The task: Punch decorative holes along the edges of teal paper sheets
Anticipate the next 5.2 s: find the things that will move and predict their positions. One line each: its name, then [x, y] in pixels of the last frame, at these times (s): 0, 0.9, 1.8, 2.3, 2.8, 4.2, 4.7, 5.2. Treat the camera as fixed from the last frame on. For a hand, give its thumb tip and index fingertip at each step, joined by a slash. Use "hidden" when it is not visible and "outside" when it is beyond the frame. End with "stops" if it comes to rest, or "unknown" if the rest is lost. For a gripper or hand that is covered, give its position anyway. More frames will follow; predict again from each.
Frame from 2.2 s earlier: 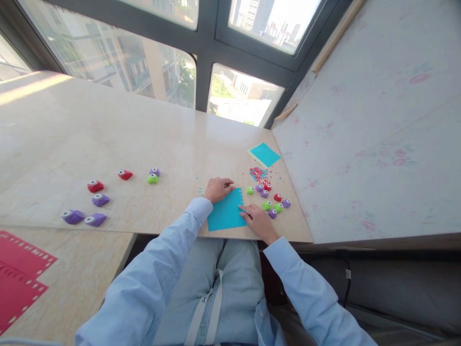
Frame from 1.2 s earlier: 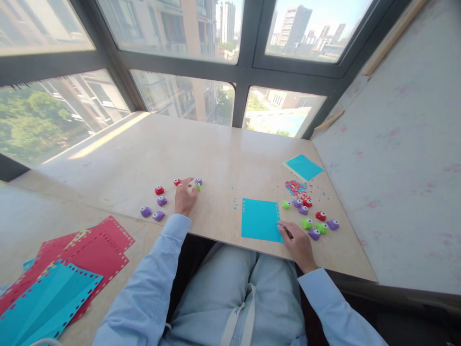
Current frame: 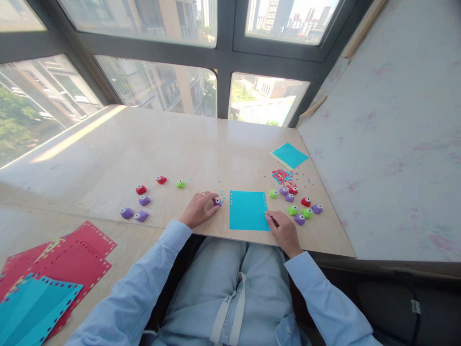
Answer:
purple craft punch: [217, 202] [204, 197] [212, 203] [219, 204] [228, 205] stops
left hand: [217, 206]/[219, 198] [207, 200]/[204, 193] [214, 206]/[215, 200] [220, 207]/[222, 200] [228, 208]/[231, 202] [225, 207]/[229, 201] [227, 208]/[230, 203] [229, 209]/[229, 200]
right hand: [268, 216]/[263, 214] [213, 189]/[214, 186] [244, 193]/[243, 185] [271, 210]/[272, 202] [272, 205]/[271, 201] [261, 200]/[258, 196] [259, 198]/[255, 194] [256, 194]/[253, 190]

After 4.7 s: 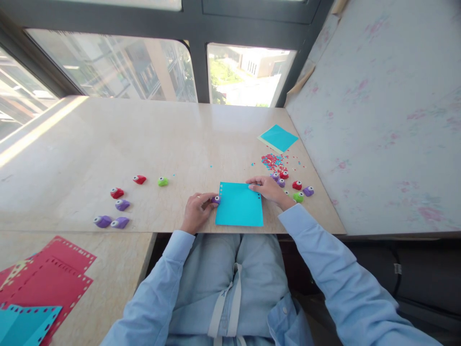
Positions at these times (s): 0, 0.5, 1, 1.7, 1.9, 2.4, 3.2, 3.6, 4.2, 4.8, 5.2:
left hand: [215, 202]/[218, 196] [217, 203]/[216, 193] [215, 205]/[217, 197] [213, 203]/[217, 197] [213, 203]/[218, 197] [213, 203]/[218, 198] [212, 201]/[210, 194] [219, 194]/[210, 204] [224, 196]/[211, 201] stops
right hand: [249, 188]/[245, 184] [245, 184]/[242, 180] [231, 214]/[230, 196] stops

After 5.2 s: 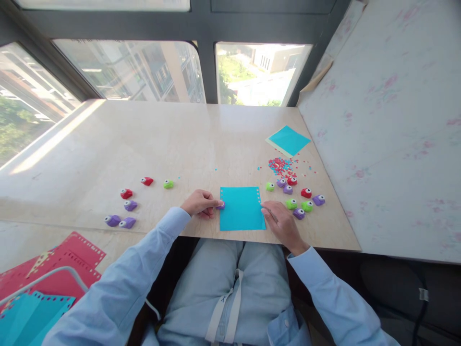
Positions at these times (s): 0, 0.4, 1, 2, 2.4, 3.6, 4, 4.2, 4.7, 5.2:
purple craft punch: [220, 206] [215, 205] [206, 204] [255, 219] [266, 216] [269, 201] [269, 201] [269, 202] [269, 201] [264, 197]
left hand: [227, 203]/[213, 206] [220, 203]/[208, 205] [212, 207]/[208, 202] [262, 219]/[254, 221] [269, 227]/[267, 222] [257, 192]/[254, 188] stops
right hand: [264, 211]/[259, 206] [258, 217]/[252, 211] [261, 214]/[256, 209] [259, 228]/[255, 214] [266, 220]/[264, 208] [271, 202]/[263, 196] [270, 202]/[264, 194] [270, 201]/[264, 194] [271, 201]/[264, 194] [268, 198]/[258, 192]

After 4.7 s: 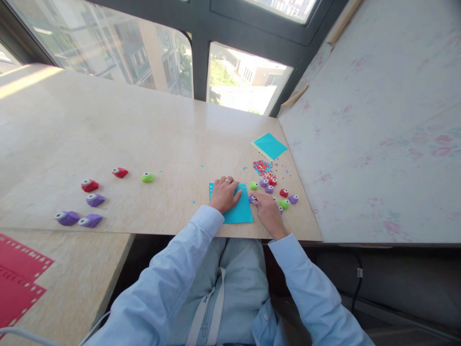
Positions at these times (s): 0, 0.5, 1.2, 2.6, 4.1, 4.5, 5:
right hand: [255, 200]/[248, 193] [253, 197]/[244, 191] [252, 204]/[245, 196] [252, 201]/[247, 194] [252, 192]/[255, 198] stops

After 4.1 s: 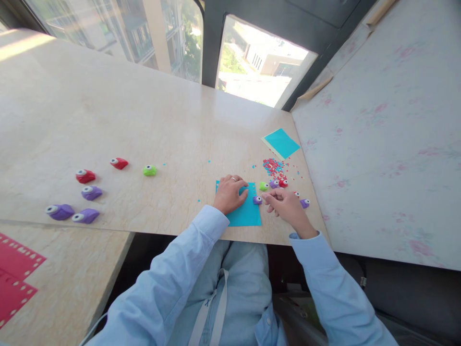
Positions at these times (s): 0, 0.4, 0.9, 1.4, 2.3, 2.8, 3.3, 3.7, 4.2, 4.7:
purple craft punch: [257, 200] [257, 201] [256, 200] [258, 200] [288, 195] [275, 193] [274, 210] [255, 216] [244, 211] [244, 209]
left hand: [247, 190]/[248, 188] [247, 191]/[248, 188] [247, 191]/[249, 188] [246, 190]/[249, 189] [244, 189]/[247, 189] [243, 188]/[246, 188] [269, 207]/[269, 193] [261, 223]/[260, 210] [251, 218]/[246, 204] [250, 213]/[247, 203]
right hand: [262, 195]/[264, 200] [257, 197]/[266, 203] [256, 199]/[264, 203] [257, 198]/[263, 202] [285, 194]/[284, 192] [279, 191]/[272, 194] [286, 212]/[277, 210] [269, 217]/[259, 217] [260, 218]/[254, 211] [257, 222]/[251, 218]

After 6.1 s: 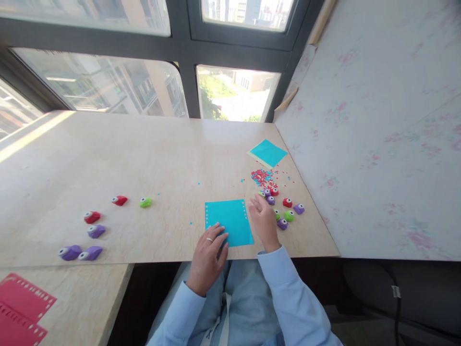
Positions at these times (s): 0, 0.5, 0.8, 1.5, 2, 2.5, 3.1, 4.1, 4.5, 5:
purple craft punch: [262, 195] [263, 208] [263, 208] [263, 208] [263, 208] [263, 208] [263, 208] [263, 208] hidden hidden
green craft punch: [145, 203] [145, 203] [145, 203] [151, 204] [152, 207] [151, 206] [151, 206] [198, 223] stops
left hand: [225, 244]/[231, 236] [211, 241]/[218, 236] [154, 217]/[156, 209] [152, 210]/[151, 203] [150, 211]/[152, 203] [150, 211]/[151, 203] [150, 210]/[151, 203] [197, 228]/[198, 220] [201, 227]/[203, 220] [200, 228]/[202, 220]
right hand: [248, 203]/[251, 192] [246, 219]/[243, 216] [250, 223]/[248, 221] [236, 227]/[232, 221] [193, 221]/[191, 227] [203, 211]/[200, 216] [248, 182]/[253, 170] [245, 224]/[249, 210] [248, 218]/[249, 210] [240, 216]/[240, 212]

